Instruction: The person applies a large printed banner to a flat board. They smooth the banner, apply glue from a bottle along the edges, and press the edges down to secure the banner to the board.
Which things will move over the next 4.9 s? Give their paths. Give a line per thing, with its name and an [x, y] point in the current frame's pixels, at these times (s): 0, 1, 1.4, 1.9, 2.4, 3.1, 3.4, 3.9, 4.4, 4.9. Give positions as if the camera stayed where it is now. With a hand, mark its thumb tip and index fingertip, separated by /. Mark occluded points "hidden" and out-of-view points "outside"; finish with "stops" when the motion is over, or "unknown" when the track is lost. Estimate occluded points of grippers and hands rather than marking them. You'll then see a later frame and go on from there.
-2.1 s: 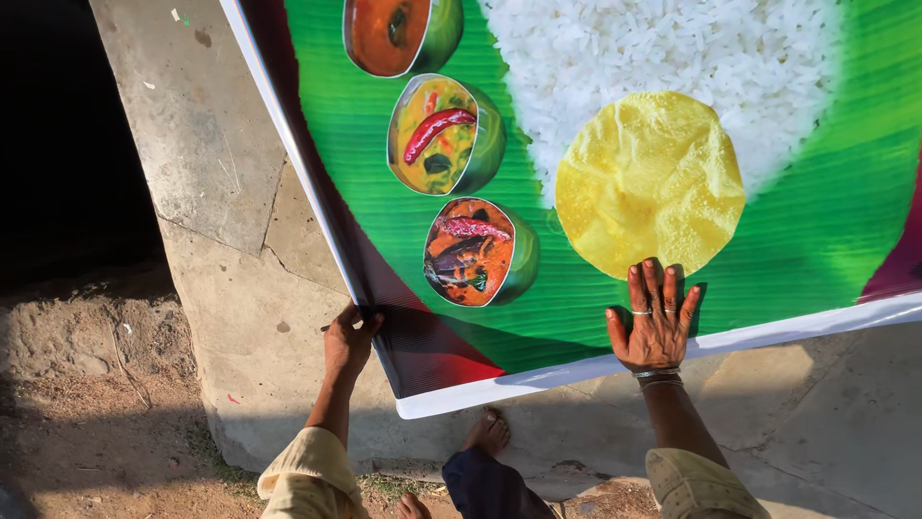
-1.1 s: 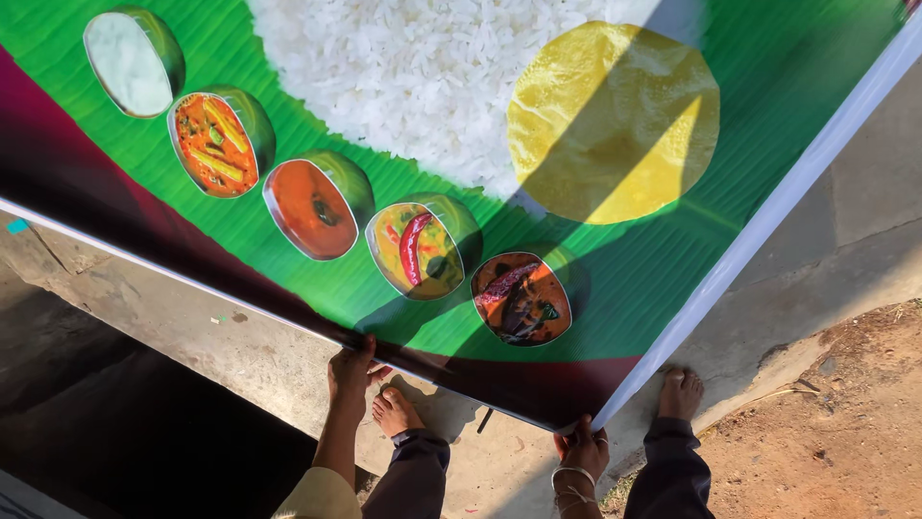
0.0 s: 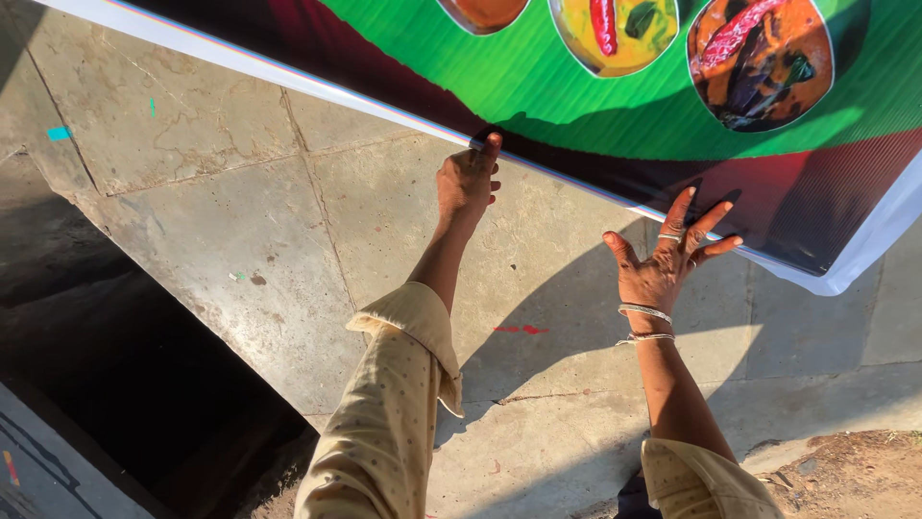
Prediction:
large printed food banner: [619, 87] outside outside outside outside outside outside outside outside outside
left hand: [495, 133]/[491, 165] [384, 56]/[285, 42] [361, 51]/[319, 81] [554, 95]/[554, 120] outside [377, 64]/[357, 51] outside outside outside outside
right hand: [616, 234]/[705, 195] [656, 142]/[740, 98] [666, 159]/[789, 117] [712, 151]/[702, 132] outside outside outside outside outside outside

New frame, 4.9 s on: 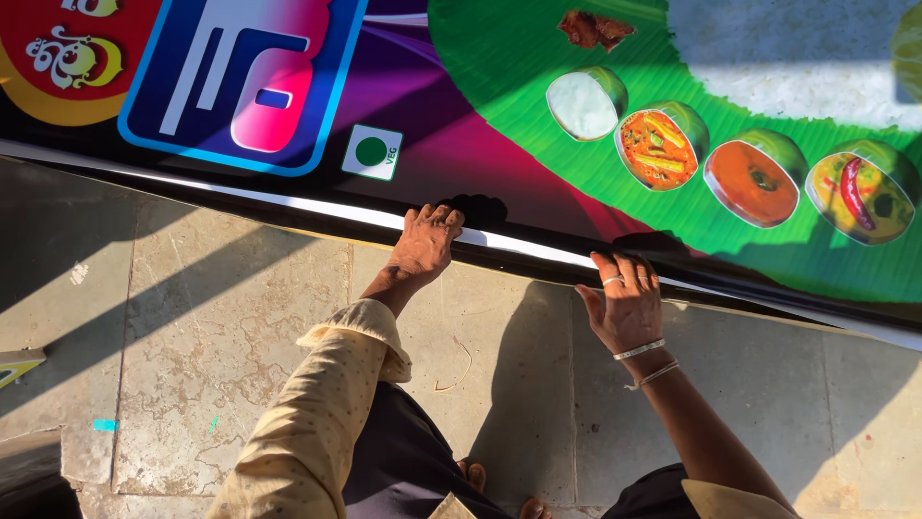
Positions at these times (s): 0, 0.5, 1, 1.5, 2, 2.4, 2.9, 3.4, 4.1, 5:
large printed food banner: [475, 130] [464, 146] [470, 162] [464, 160] [463, 149] [457, 154] [471, 165] [477, 165] [516, 181] [557, 181]
small white glue bottle: hidden hidden hidden hidden hidden hidden [554, 332] [548, 253] [650, 272] [705, 379]
left hand: [454, 227]/[459, 223] [458, 235]/[463, 224] [462, 246]/[464, 243] [456, 254]/[463, 243] [436, 257]/[443, 241] [453, 226]/[450, 226] [467, 206]/[465, 217] [469, 205]/[464, 214] [462, 212]/[461, 218] [473, 230]/[438, 239]
right hand: [580, 283]/[600, 254] [551, 267]/[564, 251] [567, 271]/[559, 262] [566, 278]/[560, 269] [563, 277]/[561, 266] [542, 358]/[534, 323] [566, 346]/[551, 317] [539, 259]/[549, 241] [641, 275]/[647, 260] [732, 396]/[728, 375]

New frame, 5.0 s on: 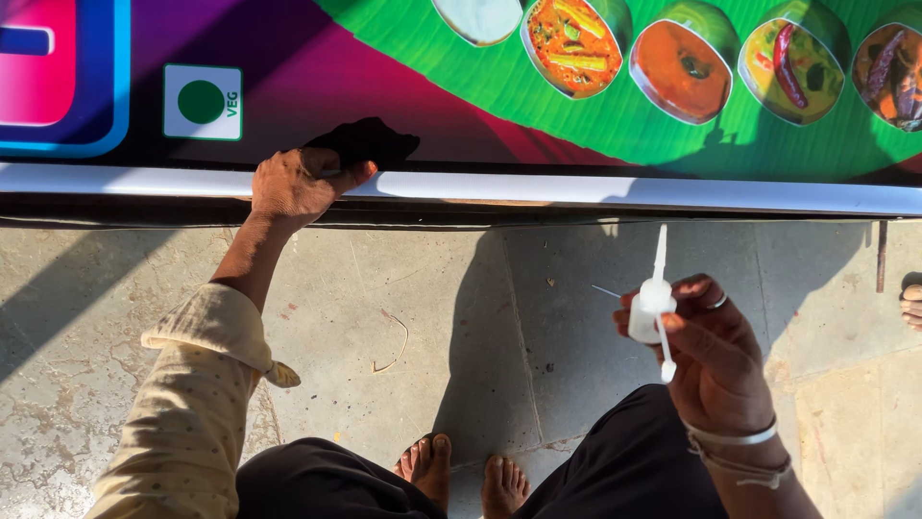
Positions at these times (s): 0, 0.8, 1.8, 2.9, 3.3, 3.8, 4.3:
large printed food banner: [461, 98] [422, 105] [411, 94] [419, 19] outside [331, 8] outside
left hand: [371, 177]/[334, 195] [366, 219]/[342, 173] [394, 207]/[398, 204] [432, 237]/[464, 222] [431, 239]/[461, 220] [439, 229]/[469, 214] [422, 227]/[461, 209]
right hand: [683, 320]/[677, 298] [508, 279]/[542, 200] [543, 215]/[535, 209] [538, 243]/[539, 237] [518, 243]/[494, 207] [489, 210]/[485, 144] [448, 159]/[470, 95]

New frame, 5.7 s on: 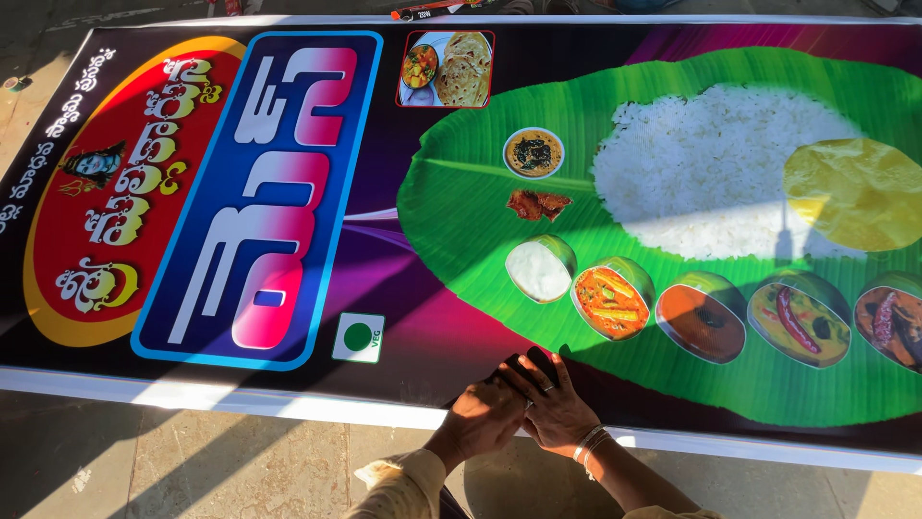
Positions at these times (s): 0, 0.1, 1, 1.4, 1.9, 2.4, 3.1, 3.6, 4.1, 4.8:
left hand: [518, 414]/[508, 405] [512, 371]/[501, 357] [534, 382]/[513, 343] [531, 384]/[510, 346] [532, 391]/[517, 352] [532, 402]/[531, 363] [530, 404]/[526, 363] [526, 383]/[491, 346] [541, 387]/[508, 345] [589, 397]/[575, 355]
right hand: [509, 422]/[500, 380] [509, 420]/[506, 376] [513, 421]/[522, 371] [515, 421]/[519, 374] [537, 397]/[546, 347] [542, 377]/[558, 338] [601, 383]/[634, 344] [592, 386]/[623, 342] [593, 388]/[618, 344] [597, 389]/[618, 349]

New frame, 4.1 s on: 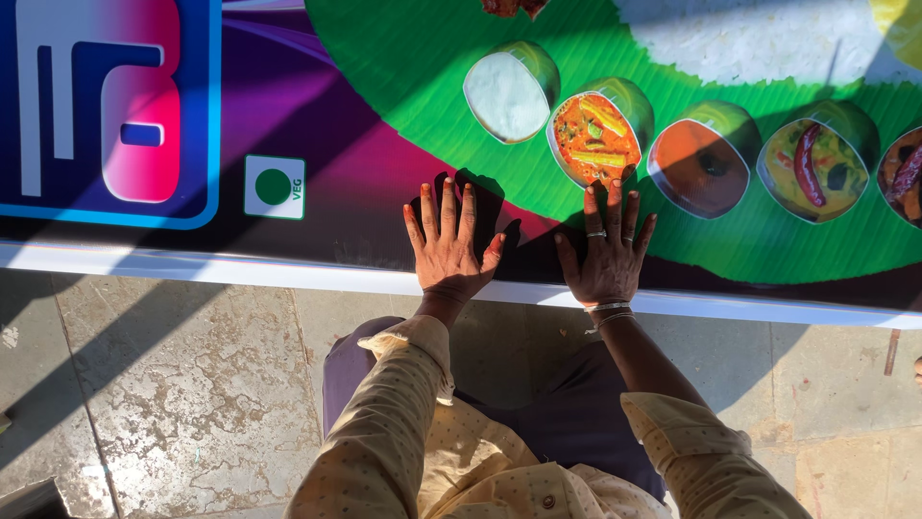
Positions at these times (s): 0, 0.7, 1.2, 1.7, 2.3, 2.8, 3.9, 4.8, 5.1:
large printed food banner: [454, 141] [454, 141] [454, 141] [454, 141] [454, 141] [454, 141] [454, 141] [654, 158] [644, 160]
left hand: [500, 234]/[464, 185] [553, 244]/[541, 198] [557, 230]/[536, 188] [580, 250]/[572, 208] [581, 272]/[563, 230] [624, 272]/[596, 237] [631, 249]/[611, 209] [640, 282]/[648, 267] [638, 269]/[638, 263]
right hand: [557, 235]/[594, 185] [563, 236]/[593, 190] [577, 230]/[605, 189] [713, 225]/[758, 187] [715, 256]/[739, 219] [699, 255]/[724, 213] [676, 350]/[680, 330] outside/[811, 483] outside

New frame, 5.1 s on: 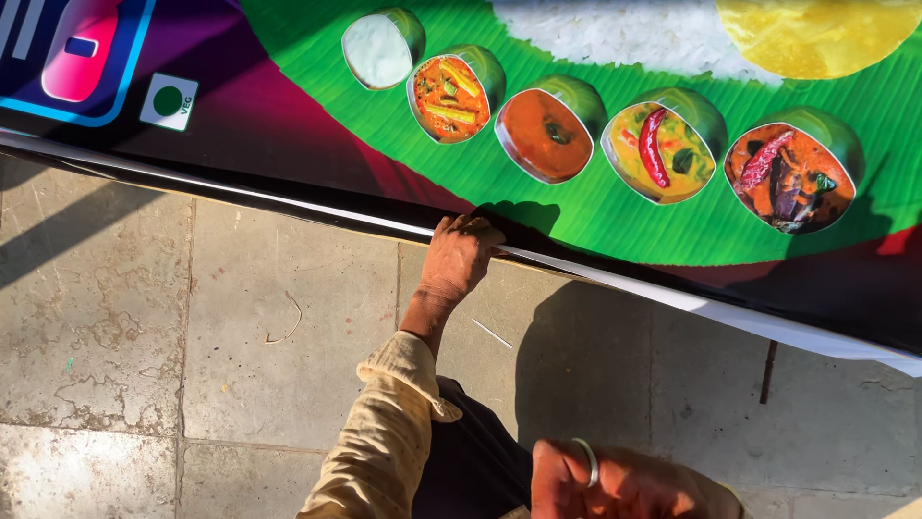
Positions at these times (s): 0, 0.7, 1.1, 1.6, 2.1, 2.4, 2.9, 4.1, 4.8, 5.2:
large printed food banner: [490, 127] [495, 157] [506, 165] [526, 173] [556, 178] [556, 181] [561, 184] [556, 171] [560, 167] [544, 169]
small white glue bottle: hidden [533, 267] [503, 259] [646, 291] [795, 339] [880, 367] outside hidden hidden hidden
left hand: [498, 246]/[499, 241] [502, 230]/[502, 233] [501, 230]/[501, 234] [502, 230]/[502, 232] [496, 232]/[493, 231] [492, 231]/[490, 235] [488, 229]/[487, 233] [481, 259]/[493, 253] [490, 277]/[491, 277] [488, 303]/[462, 288]
right hand: outside [527, 274]/[537, 255] [494, 265]/[507, 248] [635, 297]/[648, 283] [785, 340]/[800, 328] [864, 364]/[882, 362] outside [630, 301]/[623, 285] [627, 314]/[621, 320] [631, 308]/[620, 319]

